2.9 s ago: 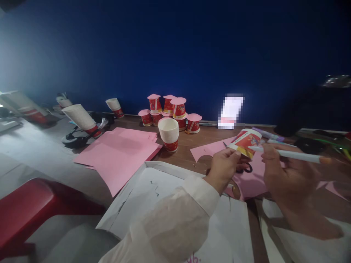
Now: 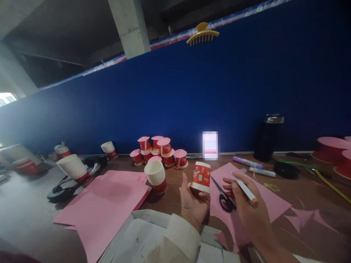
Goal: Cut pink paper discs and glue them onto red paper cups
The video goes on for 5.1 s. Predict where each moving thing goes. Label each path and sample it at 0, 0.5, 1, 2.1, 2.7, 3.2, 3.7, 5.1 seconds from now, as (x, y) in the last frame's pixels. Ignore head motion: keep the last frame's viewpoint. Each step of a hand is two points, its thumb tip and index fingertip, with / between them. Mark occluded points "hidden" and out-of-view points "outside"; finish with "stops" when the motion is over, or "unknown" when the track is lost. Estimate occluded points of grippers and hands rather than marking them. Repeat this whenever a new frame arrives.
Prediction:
red printed paper cup: (201, 178) (212, 183) (226, 191) (214, 186) (217, 187) stops
white marker with orange end: (246, 190) (249, 187) hidden (240, 196) (244, 193) stops
left hand: (187, 170)/(198, 178) (198, 175)/(212, 177) (211, 182)/(222, 180) (201, 178)/(214, 174) (203, 179)/(213, 176) (208, 182)/(213, 178) (211, 182)/(213, 180) (213, 183)/(215, 182)

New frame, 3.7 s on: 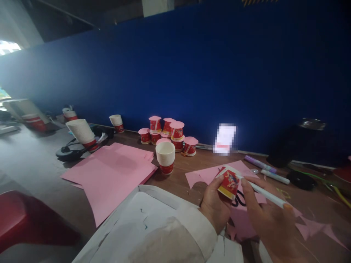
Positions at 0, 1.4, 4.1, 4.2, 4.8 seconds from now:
white marker with orange end: (264, 192) (264, 193) (271, 196) stops

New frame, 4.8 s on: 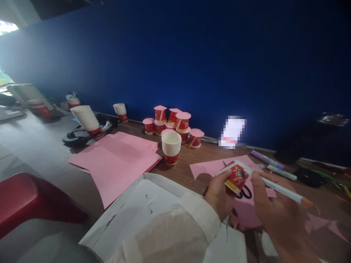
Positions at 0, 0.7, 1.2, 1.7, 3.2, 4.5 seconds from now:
red printed paper cup: (237, 177) (234, 176) (233, 175) (235, 175) (235, 169) (234, 169)
white marker with orange end: (281, 189) (279, 189) (280, 189) (293, 189) (275, 193) (275, 191)
left hand: (232, 168)/(234, 166) (228, 168)/(231, 166) (227, 168)/(230, 166) (227, 166)/(231, 165) (249, 173)/(242, 170) (245, 172)/(239, 171)
right hand: (255, 174)/(253, 176) (255, 175)/(253, 176) (254, 176)/(252, 177) (270, 169)/(269, 165) (253, 179)/(248, 176) (252, 178)/(247, 176)

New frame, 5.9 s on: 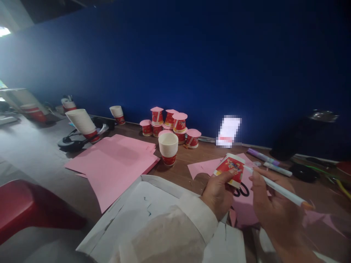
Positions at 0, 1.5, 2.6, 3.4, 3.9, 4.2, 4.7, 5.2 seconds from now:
left hand: (239, 169)/(234, 167) (240, 170)/(235, 168) (242, 171)/(237, 169) (243, 171)/(238, 169) (246, 173)/(241, 172) (245, 172)/(240, 172) (241, 170)/(236, 169) (239, 170)/(234, 168)

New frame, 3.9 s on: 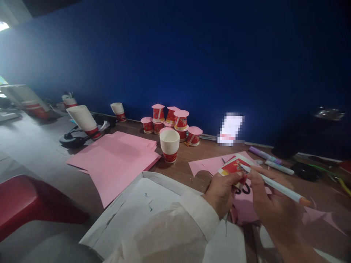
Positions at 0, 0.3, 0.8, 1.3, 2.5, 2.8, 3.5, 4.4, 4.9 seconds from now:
red printed paper cup: (234, 167) (234, 167) (232, 168) (232, 168) (248, 178) (242, 174) (234, 171) stops
left hand: (249, 171)/(243, 170) (247, 170)/(242, 169) (243, 168)/(238, 167) (241, 168)/(236, 165) (242, 167)/(249, 165) (259, 177)/(253, 172) (241, 166)/(236, 166) stops
right hand: (253, 171)/(250, 169) (253, 171)/(249, 169) (253, 171)/(248, 171) (253, 172)/(249, 171) (266, 163)/(246, 163) (256, 166)/(248, 169) (256, 173)/(253, 167) (255, 171)/(251, 171) unknown

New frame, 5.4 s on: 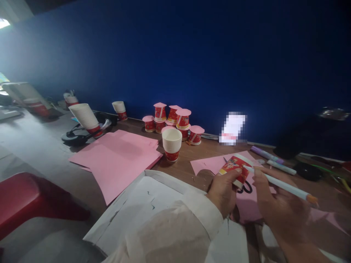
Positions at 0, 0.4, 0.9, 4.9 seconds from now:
white marker with orange end: (282, 185) (282, 184) (282, 185) (270, 157)
right hand: (257, 171)/(252, 172) (256, 171)/(252, 170) (255, 172)/(251, 170) (259, 150)/(259, 145)

